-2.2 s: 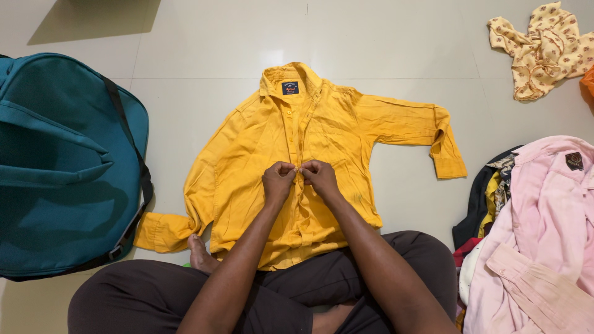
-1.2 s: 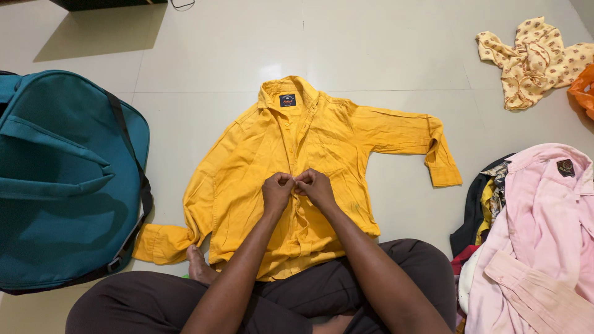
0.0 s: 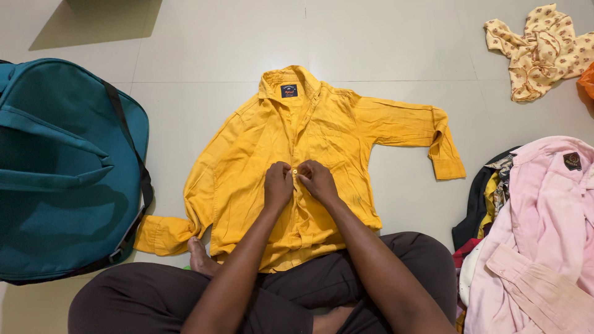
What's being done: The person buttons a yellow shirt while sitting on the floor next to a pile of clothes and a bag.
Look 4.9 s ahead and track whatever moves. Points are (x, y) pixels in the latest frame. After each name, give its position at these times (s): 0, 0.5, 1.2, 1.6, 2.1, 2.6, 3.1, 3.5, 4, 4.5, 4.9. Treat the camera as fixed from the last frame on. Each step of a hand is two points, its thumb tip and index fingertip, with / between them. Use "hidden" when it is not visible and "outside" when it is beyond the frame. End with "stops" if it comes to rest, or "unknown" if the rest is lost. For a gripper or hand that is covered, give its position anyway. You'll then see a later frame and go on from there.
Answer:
yellow long-sleeved shirt: (295, 169) (297, 174) (300, 197) (302, 197) (300, 191) (299, 189) (298, 184) (302, 188) stops
left hand: (290, 172)/(288, 168) (268, 186)/(244, 166) (264, 220)/(238, 199) (280, 229)/(257, 204) (277, 234)/(251, 206) (276, 210)/(258, 188) (280, 189)/(260, 165) (294, 173)/(288, 164) (298, 170)/(298, 166) (305, 174)/(301, 168) (303, 171)/(299, 168)
right hand: (298, 176)/(301, 169) (327, 177)/(347, 151) (336, 210)/(352, 182) (332, 216)/(343, 190) (330, 220)/(342, 185) (331, 196)/(341, 172) (320, 188)/(330, 159) (315, 174)/(320, 162) (311, 176)/(310, 161) (312, 171)/(314, 169) (317, 175)/(314, 168)

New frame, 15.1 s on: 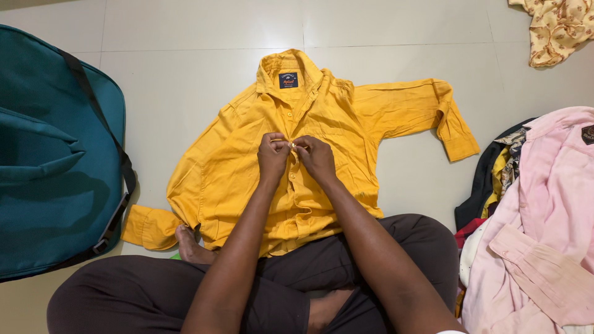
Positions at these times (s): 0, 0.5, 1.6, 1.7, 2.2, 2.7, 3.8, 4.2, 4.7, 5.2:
yellow long-sleeved shirt: (292, 161) (292, 161) (290, 176) stops
left hand: (288, 145)/(281, 137) (287, 146)/(285, 139) (272, 178)/(250, 151) (267, 167)/(244, 147) (258, 163)/(231, 141) (282, 145)/(279, 140) (289, 146)/(286, 147) (290, 146)/(285, 146) (288, 146)/(279, 142) (289, 145)/(286, 143)
right hand: (296, 147)/(296, 143) (296, 151)/(296, 141) (308, 178)/(326, 150) (327, 164)/(338, 148) (371, 155)/(391, 144) (304, 142)/(309, 154) (292, 148)/(296, 147) (293, 151)/(294, 149) (299, 149)/(289, 143) (300, 144)/(308, 131)

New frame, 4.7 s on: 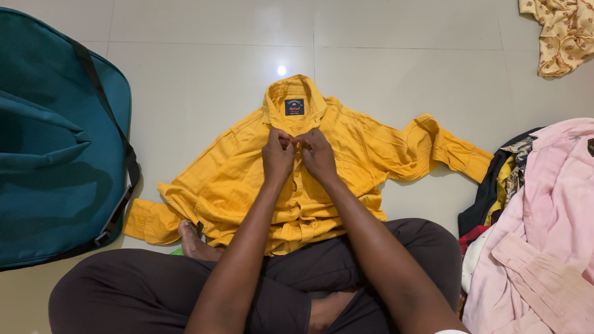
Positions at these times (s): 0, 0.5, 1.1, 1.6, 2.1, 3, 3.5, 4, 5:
right hand: (305, 145)/(295, 139) (306, 140)/(314, 127) (306, 144)/(319, 133) (302, 143)/(308, 139) (303, 141)/(303, 141) (302, 142)/(305, 141) (301, 142)/(303, 140) stops

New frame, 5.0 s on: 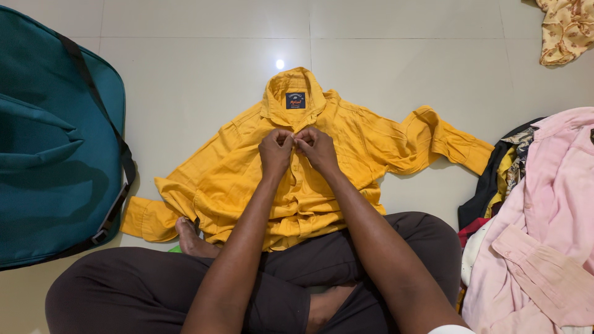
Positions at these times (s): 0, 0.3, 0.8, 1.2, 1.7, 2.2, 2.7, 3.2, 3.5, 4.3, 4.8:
yellow long-sleeved shirt: (294, 168) (294, 168) (294, 167) (294, 166) (281, 162) (275, 143) (285, 144) (293, 147) (289, 151) (296, 149) (297, 171)
left hand: (292, 134)/(290, 136) (292, 134)/(289, 135) (291, 135)/(287, 132) (294, 142)/(285, 119) (269, 129)/(265, 109) (232, 111)/(215, 100) (243, 132)/(213, 122) (246, 146)/(219, 132) (214, 167)/(198, 154) (218, 181)/(211, 174) (140, 188)/(137, 186)
right hand: (297, 140)/(298, 139) (295, 139)/(299, 137) (296, 140)/(297, 134) (298, 147)/(301, 133) (309, 237)/(314, 208) (353, 147)/(349, 136) (383, 139)/(393, 138) (429, 139)/(432, 125) (307, 215)/(307, 201) (362, 178)/(362, 172) (355, 240)/(337, 222)

